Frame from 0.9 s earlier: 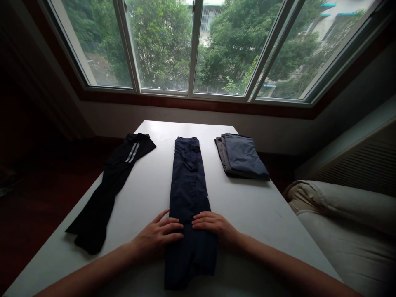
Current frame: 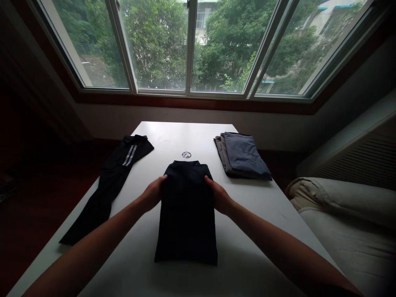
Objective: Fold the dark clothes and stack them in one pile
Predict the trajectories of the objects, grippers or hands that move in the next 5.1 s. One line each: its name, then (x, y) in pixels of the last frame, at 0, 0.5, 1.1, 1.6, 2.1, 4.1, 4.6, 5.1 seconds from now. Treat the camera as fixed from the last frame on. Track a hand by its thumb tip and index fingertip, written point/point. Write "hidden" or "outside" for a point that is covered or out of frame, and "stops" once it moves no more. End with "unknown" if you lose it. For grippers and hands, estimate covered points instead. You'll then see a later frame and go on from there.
navy blue shirt: (186, 213) (188, 201) (187, 200) (187, 198) (186, 196) (253, 156) (247, 157) (247, 155)
black polo shirt with striped sleeve: (108, 188) (108, 188) (108, 188) (108, 188) (108, 188) (108, 188) (108, 188) (115, 176)
left hand: (169, 176)/(175, 183) (174, 170)/(173, 165) (177, 178)/(176, 169) (174, 231)/(183, 211) (162, 228)/(181, 219) (238, 152)/(241, 150) (237, 191)/(245, 183) (141, 165)/(138, 159)
right hand: (203, 177)/(195, 185) (203, 165)/(202, 161) (194, 177)/(194, 167) (200, 230)/(194, 209) (201, 233)/(192, 212) (267, 155)/(261, 151) (249, 156)/(251, 149) (238, 161)/(240, 153)

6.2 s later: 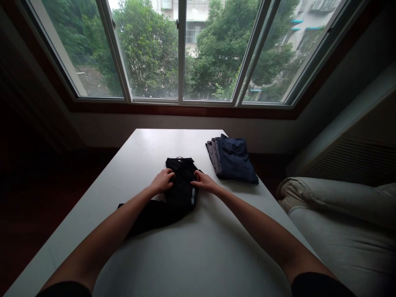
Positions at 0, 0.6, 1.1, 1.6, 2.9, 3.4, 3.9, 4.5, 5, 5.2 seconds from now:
black polo shirt with striped sleeve: (173, 198) (174, 196) (172, 197) (173, 194) (201, 192) (177, 100) (155, 215) (167, 213) (173, 209) (171, 215)
left hand: (171, 183)/(174, 179) (142, 168)/(143, 173) (157, 181)/(154, 180) (143, 164)/(142, 167) (154, 150)/(156, 148) unknown
right hand: (191, 184)/(193, 178) (222, 187)/(223, 184) (209, 179)/(212, 176) (217, 171)/(217, 168) unknown

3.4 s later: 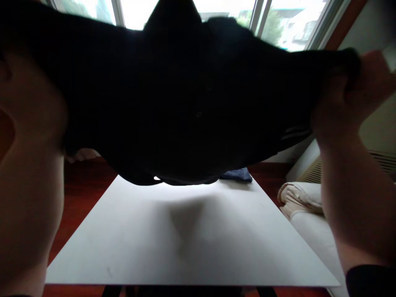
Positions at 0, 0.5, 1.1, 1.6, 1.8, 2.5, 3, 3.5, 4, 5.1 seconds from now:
black polo shirt with striped sleeve: (186, 116) (175, 193) (175, 218) (180, 215) (179, 218) (175, 213) (177, 214) (178, 215) (177, 214) (175, 210)
right hand: (320, 82)/(296, 76) (237, 108)/(241, 114) (190, 169)/(192, 164) (193, 179)/(194, 173) (192, 179)/(192, 172) (189, 162)/(188, 156) (184, 167)/(181, 163) (179, 166)/(179, 163) (189, 163)/(185, 160) (187, 170)/(189, 165)

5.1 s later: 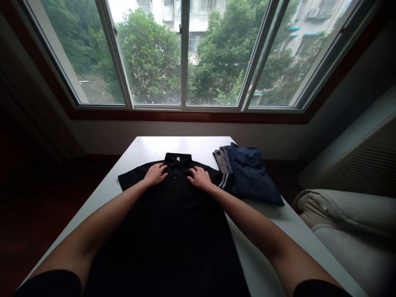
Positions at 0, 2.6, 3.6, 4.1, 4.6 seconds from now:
black polo shirt with striped sleeve: (173, 228) (161, 241) (168, 228) (169, 230) (167, 234)
left hand: (167, 173)/(167, 166) outside unknown
right hand: (188, 176)/(189, 169) (176, 150)/(174, 147) (197, 164)/(196, 158) (196, 158)/(194, 156) (181, 168)/(185, 163)

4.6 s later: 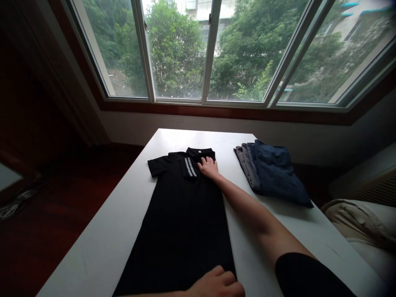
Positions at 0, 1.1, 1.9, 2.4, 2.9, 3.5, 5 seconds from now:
black polo shirt with striped sleeve: (186, 219) (181, 222) (203, 219) (204, 213) (204, 213) (205, 211) (200, 213)
left hand: outside (145, 258)/(142, 255) outside (205, 262)/(209, 255) (215, 278)/(218, 263) (221, 287)/(234, 273) (211, 289)/(228, 273)
right hand: (200, 162)/(203, 158) (159, 156)/(159, 156) (222, 156)/(222, 158) (210, 155)/(208, 155) (189, 156)/(191, 154) (193, 147)/(194, 148) (215, 158)/(218, 157)

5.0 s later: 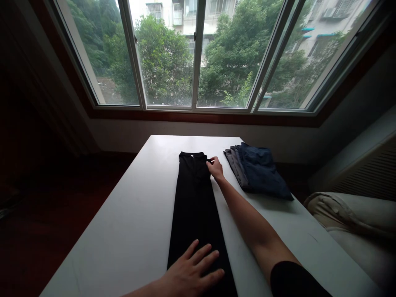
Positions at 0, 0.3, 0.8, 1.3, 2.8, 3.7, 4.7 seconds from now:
black polo shirt with striped sleeve: (196, 216) (197, 216) (196, 217) (197, 225) (202, 233) (198, 206) (198, 212)
left hand: (210, 292)/(224, 272) outside/(222, 271) outside/(221, 260) outside/(223, 280) outside (184, 168)/(181, 168) (180, 236)/(183, 216)
right hand: (207, 162)/(209, 161) (200, 161)/(197, 160) (185, 176)/(188, 167) (193, 179)/(191, 175) outside (210, 169)/(209, 168) (216, 224)/(211, 210)

